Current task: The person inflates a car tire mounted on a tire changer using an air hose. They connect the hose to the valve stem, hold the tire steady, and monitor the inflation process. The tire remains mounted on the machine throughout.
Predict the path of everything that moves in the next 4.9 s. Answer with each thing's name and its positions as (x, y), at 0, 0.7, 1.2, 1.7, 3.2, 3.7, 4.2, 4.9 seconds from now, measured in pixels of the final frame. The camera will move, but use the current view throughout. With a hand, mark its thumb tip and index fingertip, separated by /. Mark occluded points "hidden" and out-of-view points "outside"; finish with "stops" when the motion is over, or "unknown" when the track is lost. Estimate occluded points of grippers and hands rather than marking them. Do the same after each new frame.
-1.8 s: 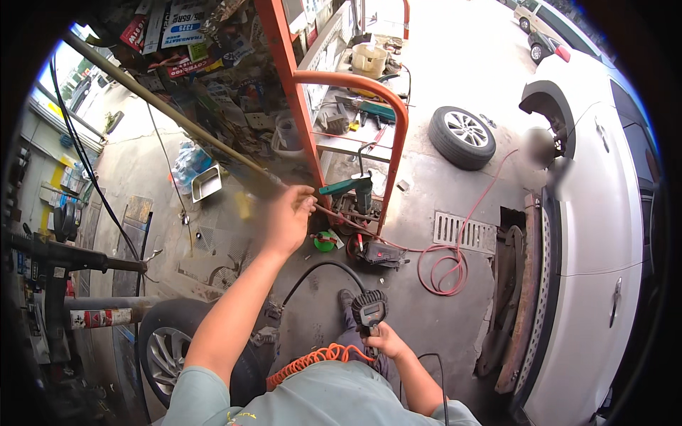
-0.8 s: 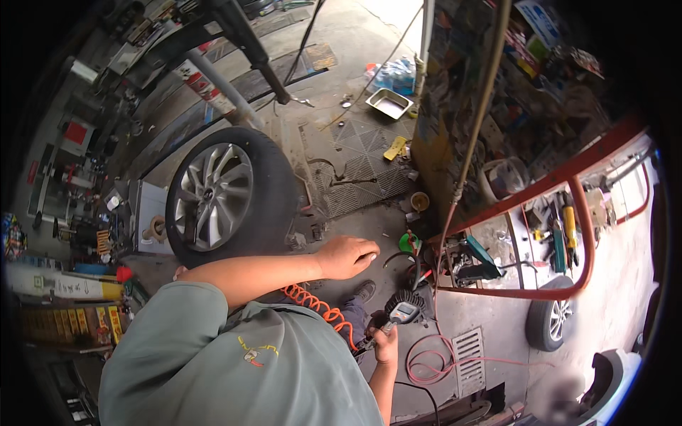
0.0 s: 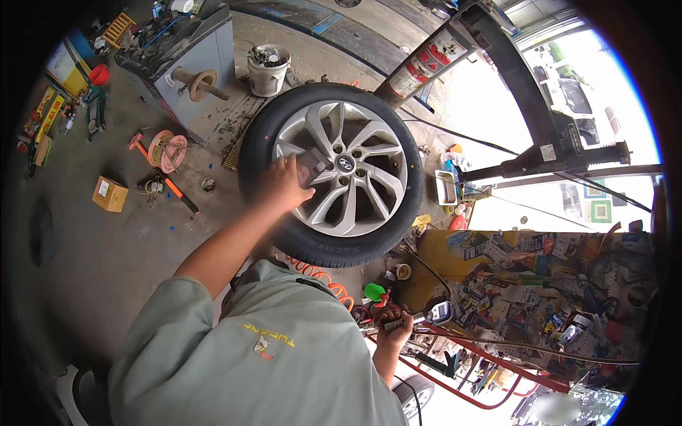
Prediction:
digital tire inflator with air hose: (437, 312) (426, 310) (430, 301) (428, 331) (379, 335) (380, 344) (388, 340) (277, 349)
black smartphone: (309, 166) (293, 206) (275, 298) (307, 350) (184, 237) hidden hidden hidden
left hand: (307, 192)/(291, 156) (292, 241)/(293, 202) (270, 340)/(286, 279) (287, 366)/(306, 313) (173, 212)/(208, 217) (181, 291)/(182, 286) (200, 282)/(205, 281) (300, 160)/(324, 211)
right hand: (404, 311)/(403, 310) (389, 313)/(388, 309) (393, 308)/(392, 300) (397, 336)/(395, 332) (357, 323)/(353, 320) (359, 333)/(353, 330) (359, 332)/(355, 331) (280, 364)/(302, 334)

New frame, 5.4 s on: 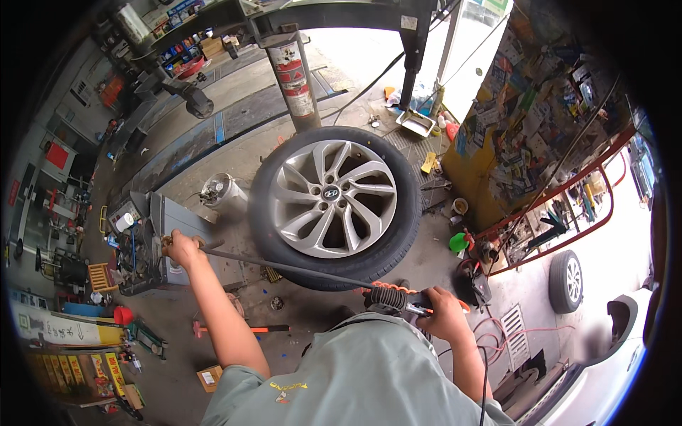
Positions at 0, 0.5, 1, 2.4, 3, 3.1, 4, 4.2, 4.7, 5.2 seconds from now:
digital tire inflator with air hose: (386, 300) (389, 252) (403, 215) (390, 225) (394, 228) (394, 227) (394, 232) (396, 232) (377, 222) (319, 233)
left hand: (177, 230)/(171, 237) (341, 156)/(329, 159) (343, 161)/(340, 156) (387, 174)/(372, 175) (385, 176)/(371, 177) (386, 176)/(372, 176) (385, 174)/(375, 174) (394, 153)/(387, 152) (258, 208)/(259, 209) (257, 244)/(255, 254)
right hand: (424, 316)/(424, 296) (423, 266)/(416, 250) (436, 226)/(427, 214) (416, 241)/(419, 236) (416, 245)/(419, 240) (417, 244)/(419, 238) (416, 246)/(417, 238) (416, 246)/(417, 238) (383, 254)/(391, 255) (413, 206)/(421, 205)

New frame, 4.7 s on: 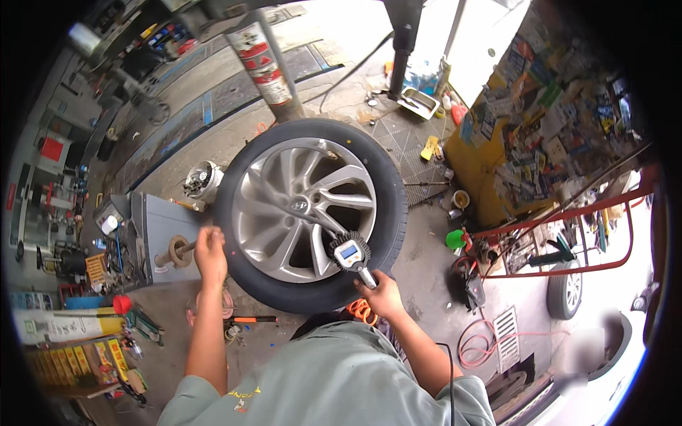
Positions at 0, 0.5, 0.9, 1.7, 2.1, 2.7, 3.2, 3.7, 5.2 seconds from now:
digital tire inflator with air hose: (348, 252) (282, 261) stops
car tire on silver alloy wheel: (304, 209) (306, 206) (313, 218) (314, 224) (312, 212) (310, 214) (317, 217) (308, 213) (319, 218)
left hand: (219, 230)/(222, 229) (231, 254)/(232, 260) (234, 271)/(243, 280) (227, 199)/(222, 209) (222, 194)/(219, 202) (218, 213)/(219, 223) (246, 285)/(249, 294) (231, 278)/(240, 283) (232, 272)/(245, 266)
right hand: (356, 283)/(367, 282) (400, 226)/(410, 224) (418, 229)/(417, 242) (347, 129)/(358, 136) (332, 119)/(345, 124) (332, 122)/(340, 124) (405, 171)/(411, 176) (401, 159)/(401, 165) (386, 139)/(378, 152)

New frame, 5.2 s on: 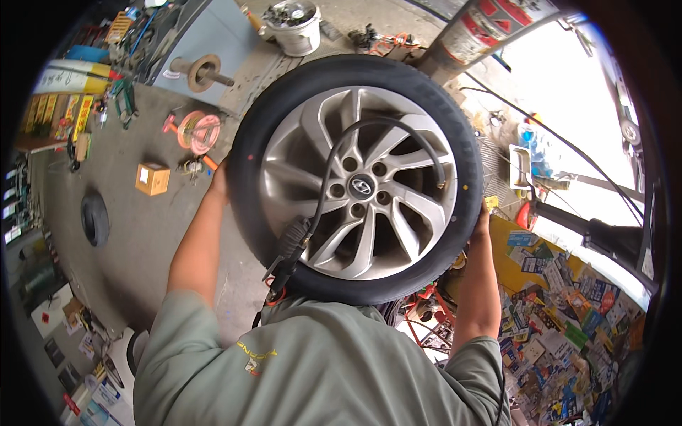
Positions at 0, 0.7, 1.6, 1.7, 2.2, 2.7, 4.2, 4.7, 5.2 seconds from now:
digital tire inflator with air hose: (295, 236) (290, 242) (225, 117) (228, 113) (229, 113) (229, 114) (230, 109) (245, 85) (240, 96)
left hand: (231, 155)/(249, 156) (288, 279)/(272, 259) (230, 146)/(226, 137) (232, 144)/(228, 138) (232, 143)/(226, 147) (232, 144)/(227, 143) (226, 142)/(221, 133) (236, 118)/(230, 117) (232, 127)/(227, 120)
right hand: (481, 194)/(463, 190) (478, 189)/(460, 185) (479, 191)/(462, 186) (479, 193)/(463, 186) (477, 192)/(460, 189) (476, 192)/(461, 188) (473, 201)/(455, 196) (468, 222)/(450, 213) (469, 218)/(452, 210)

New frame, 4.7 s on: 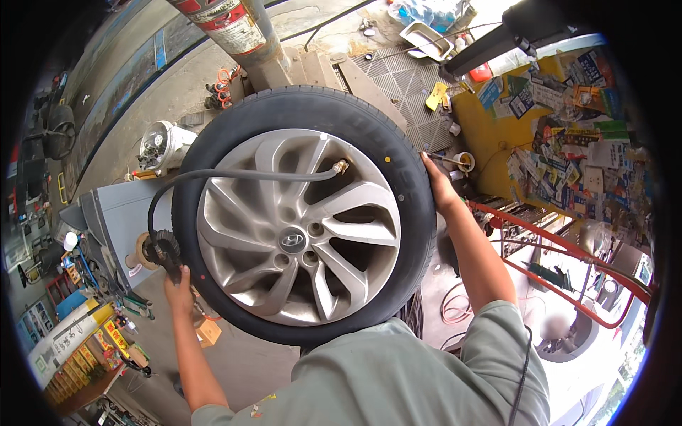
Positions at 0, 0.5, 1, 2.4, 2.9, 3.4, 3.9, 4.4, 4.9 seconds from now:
digital tire inflator with air hose: (162, 249) (169, 258) (179, 277) (203, 281) (174, 260) (188, 262) (218, 315) (238, 318) (191, 282)
car tire on silver alloy wheel: (295, 232) (297, 231) (299, 231) (310, 229) (291, 222) (302, 240) (297, 219) (312, 222) (299, 219)
left hand: (185, 267)/(183, 266) (190, 274)/(185, 269) (202, 289)/(198, 286) (218, 286)/(212, 296) (192, 271)/(192, 282) (198, 268)/(191, 277) (234, 313)/(240, 321) (249, 318)/(251, 323) (210, 293)/(214, 301)
right hand: (424, 153)/(404, 160) (422, 148)/(404, 155) (407, 126)/(392, 139) (445, 188)/(440, 194) (400, 105)/(401, 117) (326, 87)/(342, 91) (432, 164)/(429, 173) (443, 179)/(440, 178) (409, 106)/(413, 122)

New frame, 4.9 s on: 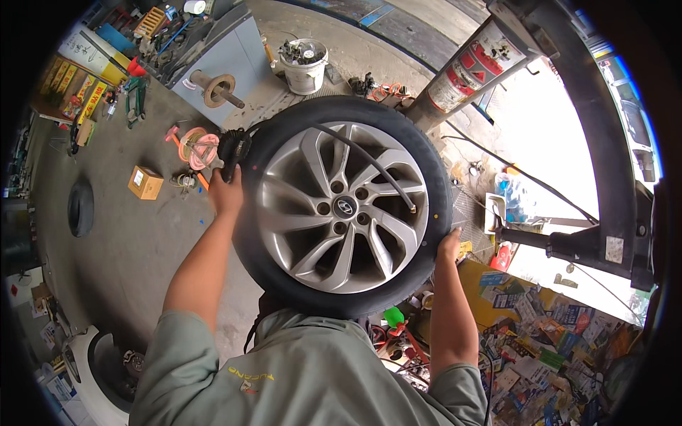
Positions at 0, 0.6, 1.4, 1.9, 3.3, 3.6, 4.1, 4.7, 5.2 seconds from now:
digital tire inflator with air hose: (233, 147) (237, 139) (225, 155) (218, 218) (242, 120) (242, 117) (242, 117) (238, 114) (227, 106)
car tire on silver alloy wheel: (343, 207) (341, 205) (342, 204) (340, 217) (335, 211) (338, 210) (336, 210) (332, 210) (322, 203)
left hand: (235, 170)/(225, 177) (241, 154)/(230, 160) (234, 172)/(221, 176) (229, 227)/(220, 226) (243, 137)/(244, 139) (245, 136)/(247, 141) (245, 135)/(242, 142) (242, 131)/(239, 137) (226, 124)/(227, 129)
right hand: (457, 227)/(445, 238) (456, 198)/(453, 202) (445, 212)/(445, 216) (440, 263)/(439, 265) (439, 244)/(427, 238) (442, 246)/(429, 240) (441, 247)/(428, 242) (439, 248)/(426, 242) (442, 197)/(427, 188)

